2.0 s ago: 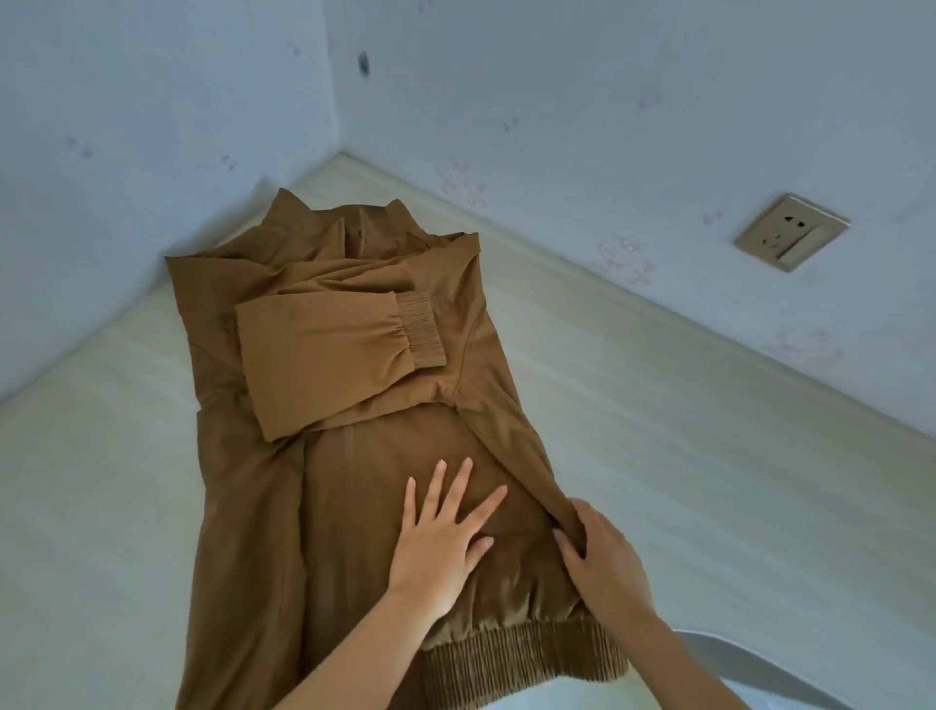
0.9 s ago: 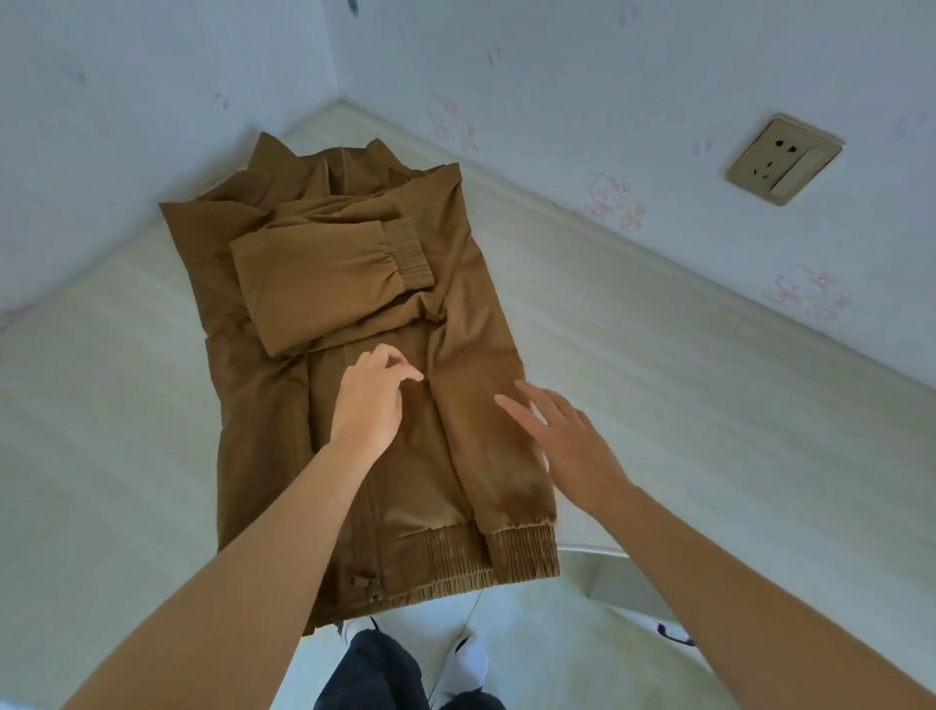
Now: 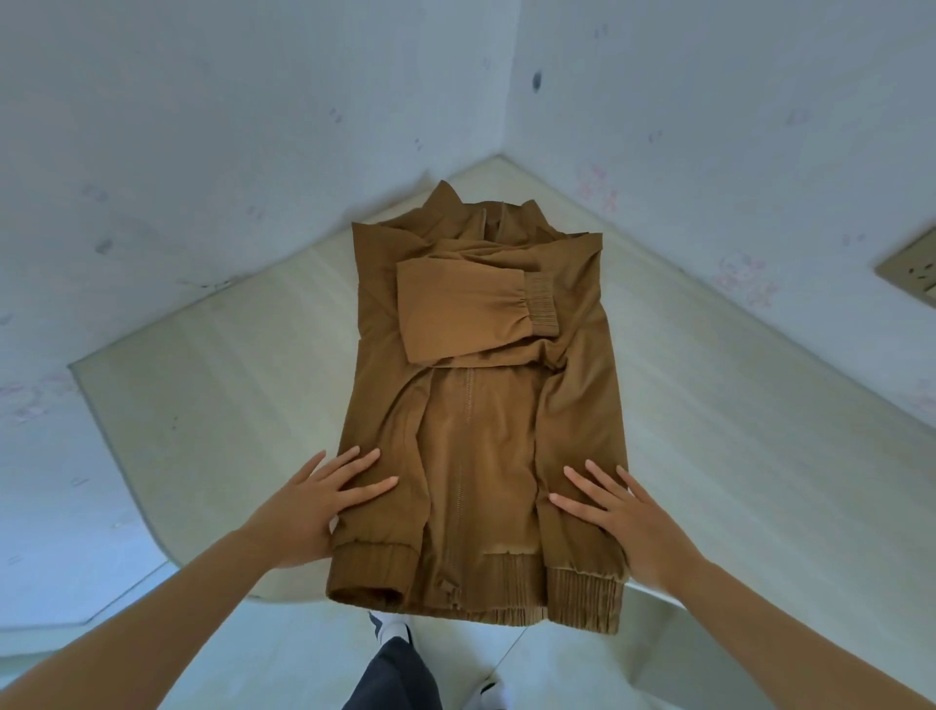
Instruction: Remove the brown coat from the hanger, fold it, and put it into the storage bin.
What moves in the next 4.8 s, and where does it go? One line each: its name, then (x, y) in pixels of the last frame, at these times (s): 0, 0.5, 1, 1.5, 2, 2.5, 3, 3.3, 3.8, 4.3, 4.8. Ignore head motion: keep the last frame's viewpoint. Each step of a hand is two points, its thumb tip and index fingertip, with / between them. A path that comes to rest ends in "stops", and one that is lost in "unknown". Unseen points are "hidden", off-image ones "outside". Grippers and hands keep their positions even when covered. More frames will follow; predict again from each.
brown coat: (480, 403) (476, 371) (483, 372) (483, 383) (483, 388) (496, 391) (504, 402) (488, 398) (496, 380) (500, 378) (496, 384)
left hand: (365, 541)/(395, 477) (358, 381)/(353, 407) (331, 395)/(342, 414) (283, 458)/(328, 388) (331, 501)/(372, 398) (371, 466)/(387, 426) (361, 341)/(366, 367) (384, 330)/(375, 358) (359, 312)/(369, 339) (355, 364)/(350, 403) (337, 385)/(338, 419)
right hand: (585, 567)/(552, 499) (579, 419)/(584, 443) (624, 430)/(617, 467) (655, 487)/(638, 417) (627, 483)/(590, 419) (618, 494)/(588, 453) (661, 394)/(649, 420) (618, 380)/(607, 407) (649, 364)/(630, 390) (642, 431)/(638, 455) (639, 441)/(631, 461)

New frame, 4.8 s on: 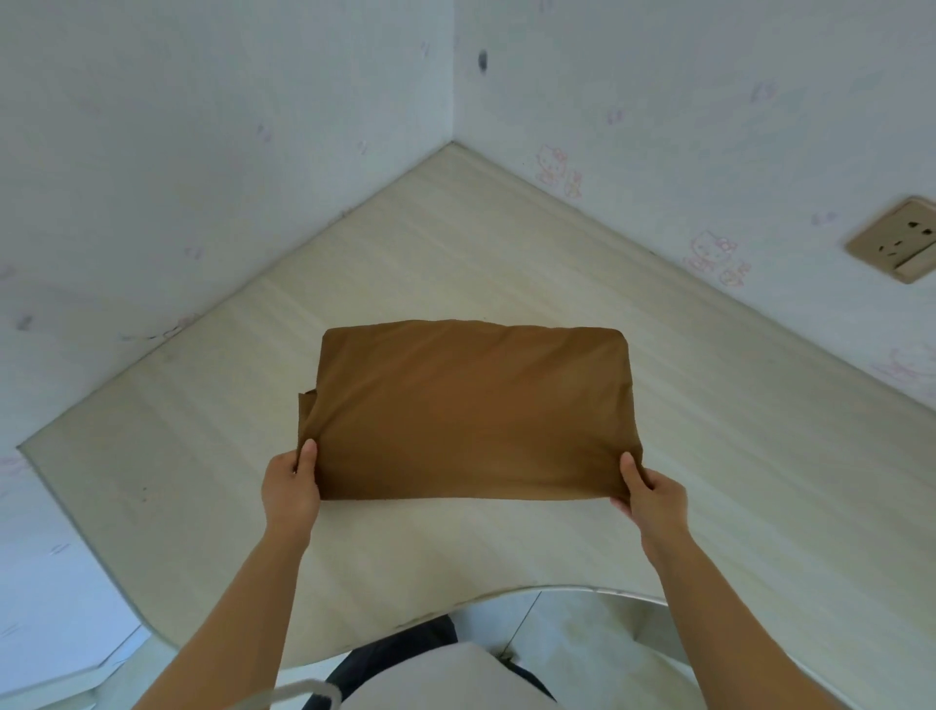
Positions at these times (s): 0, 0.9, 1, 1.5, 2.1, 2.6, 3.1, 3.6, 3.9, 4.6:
brown coat: (474, 413) (463, 398) (463, 400) (526, 447) outside outside outside outside outside outside
left hand: (308, 437)/(314, 474) (403, 386)/(338, 374) (401, 384)/(324, 381) (437, 373)/(409, 394) outside outside outside outside outside outside
right hand: (622, 454)/(616, 475) (529, 358)/(602, 337) (547, 355)/(634, 365) (657, 448)/(648, 476) outside outside outside outside outside outside

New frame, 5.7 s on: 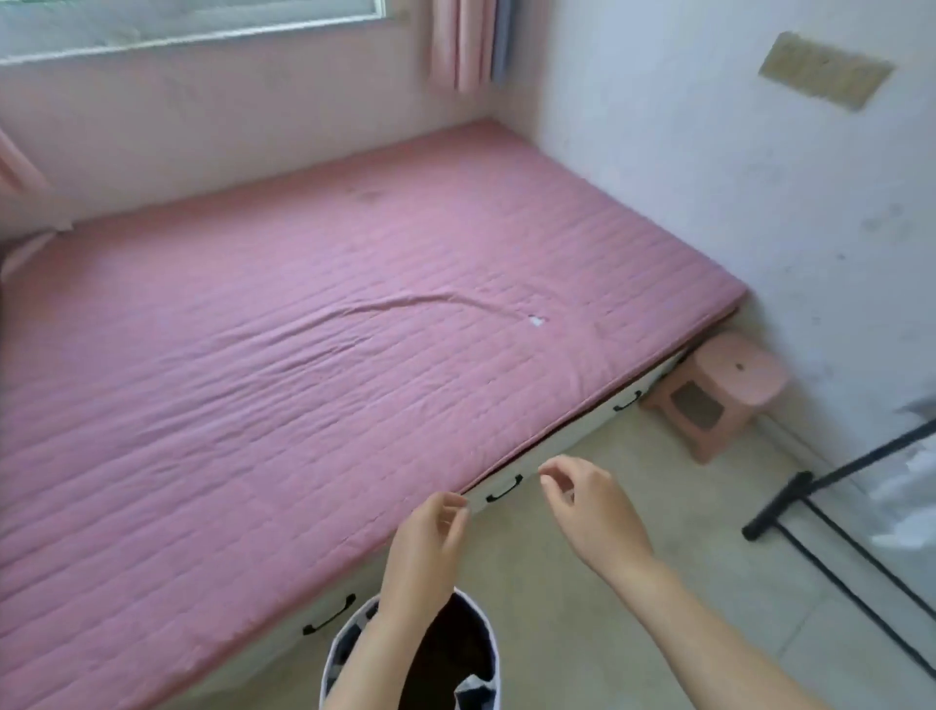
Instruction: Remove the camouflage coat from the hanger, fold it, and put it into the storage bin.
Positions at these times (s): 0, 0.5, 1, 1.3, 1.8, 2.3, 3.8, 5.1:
left hand: (466, 508)/(474, 507) outside outside outside unknown
right hand: (546, 478)/(537, 478) outside outside unknown

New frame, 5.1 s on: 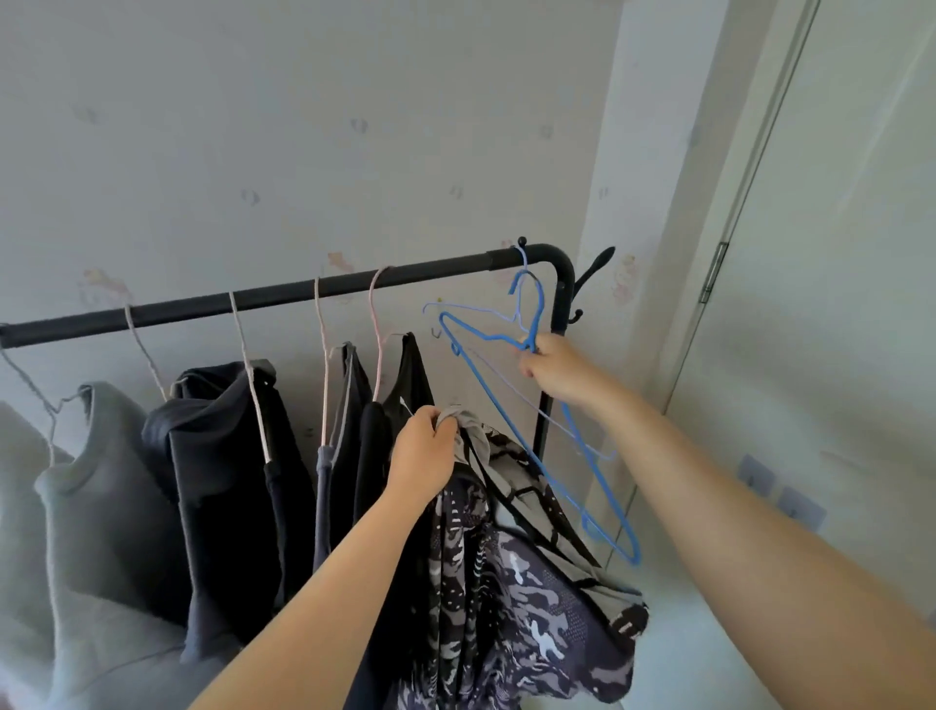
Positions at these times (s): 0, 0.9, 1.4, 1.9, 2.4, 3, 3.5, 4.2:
camouflage hooded coat: (512, 586) (509, 564) (517, 687) outside hidden hidden hidden hidden
blue clothes hanger: (529, 395) (487, 379) (487, 379) (487, 379) hidden hidden hidden hidden
left hand: (446, 413)/(453, 429) (443, 388)/(450, 402) (522, 487)/(507, 512) outside outside unknown
right hand: (520, 352)/(517, 365) (512, 364)/(504, 328) (629, 651)/(650, 633) outside unknown

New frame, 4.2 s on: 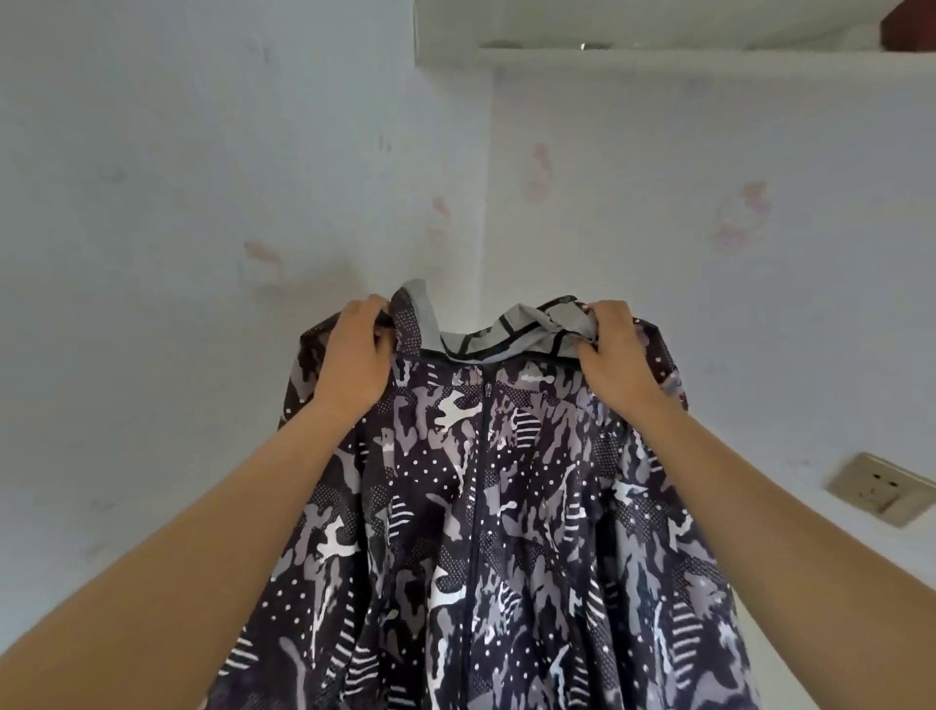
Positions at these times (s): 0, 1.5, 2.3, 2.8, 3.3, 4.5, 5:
camouflage hooded coat: (483, 520) (473, 533) (490, 640) (507, 674) (488, 657) (456, 595) (501, 584)
left hand: (381, 325)/(392, 315) (360, 659)/(392, 622) outside outside outside (319, 339)/(333, 323) (467, 469)/(474, 469)
right hand: (583, 337)/(580, 326) (640, 651)/(604, 611) outside outside outside (387, 494)/(379, 510) (567, 550)/(568, 558)

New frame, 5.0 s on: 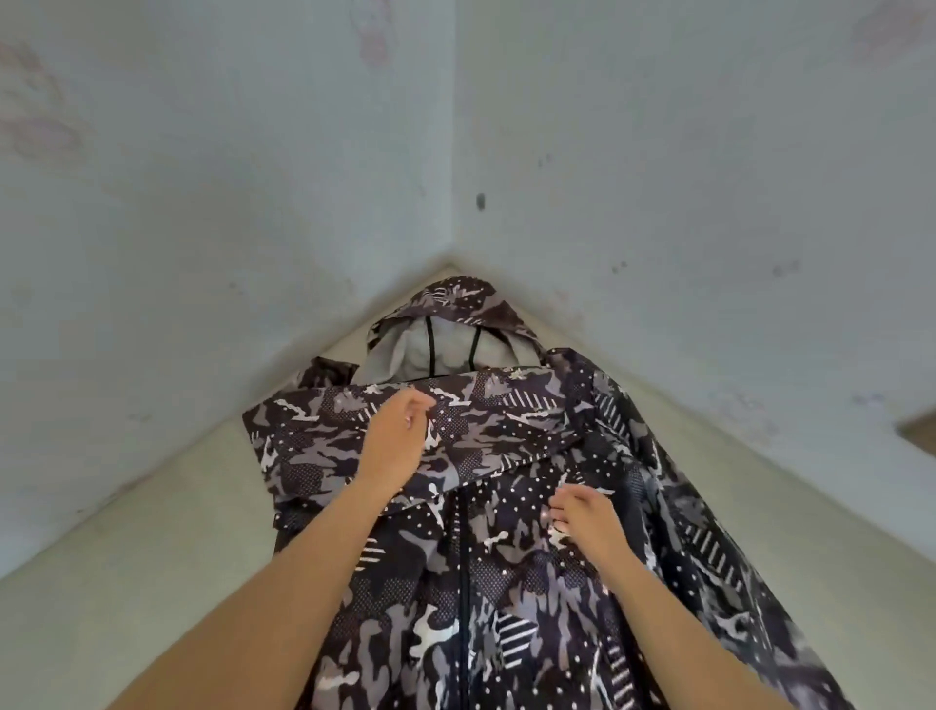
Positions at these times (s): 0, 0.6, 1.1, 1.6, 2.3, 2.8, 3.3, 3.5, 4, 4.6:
camouflage hooded coat: (471, 534) (463, 499) (460, 528) (443, 506) (458, 427) (447, 461) (448, 481) (462, 484) (462, 486) (476, 499)
left hand: (426, 408)/(437, 406) (308, 529)/(324, 450) (325, 581)/(366, 494) (314, 443)/(327, 438) (387, 275)/(389, 272) (346, 376)/(345, 355) (337, 414)/(323, 394) (327, 394)/(326, 391) (389, 415)/(384, 399) (468, 485)/(456, 447)
right hand: (553, 498)/(553, 503) (595, 379)/(600, 377) (574, 459)/(560, 419) (459, 371)/(450, 370) (521, 248)/(521, 243) (421, 403)/(428, 387) (461, 374)/(466, 387) (490, 374)/(499, 389) (477, 395)/(480, 370) (548, 478)/(564, 467)

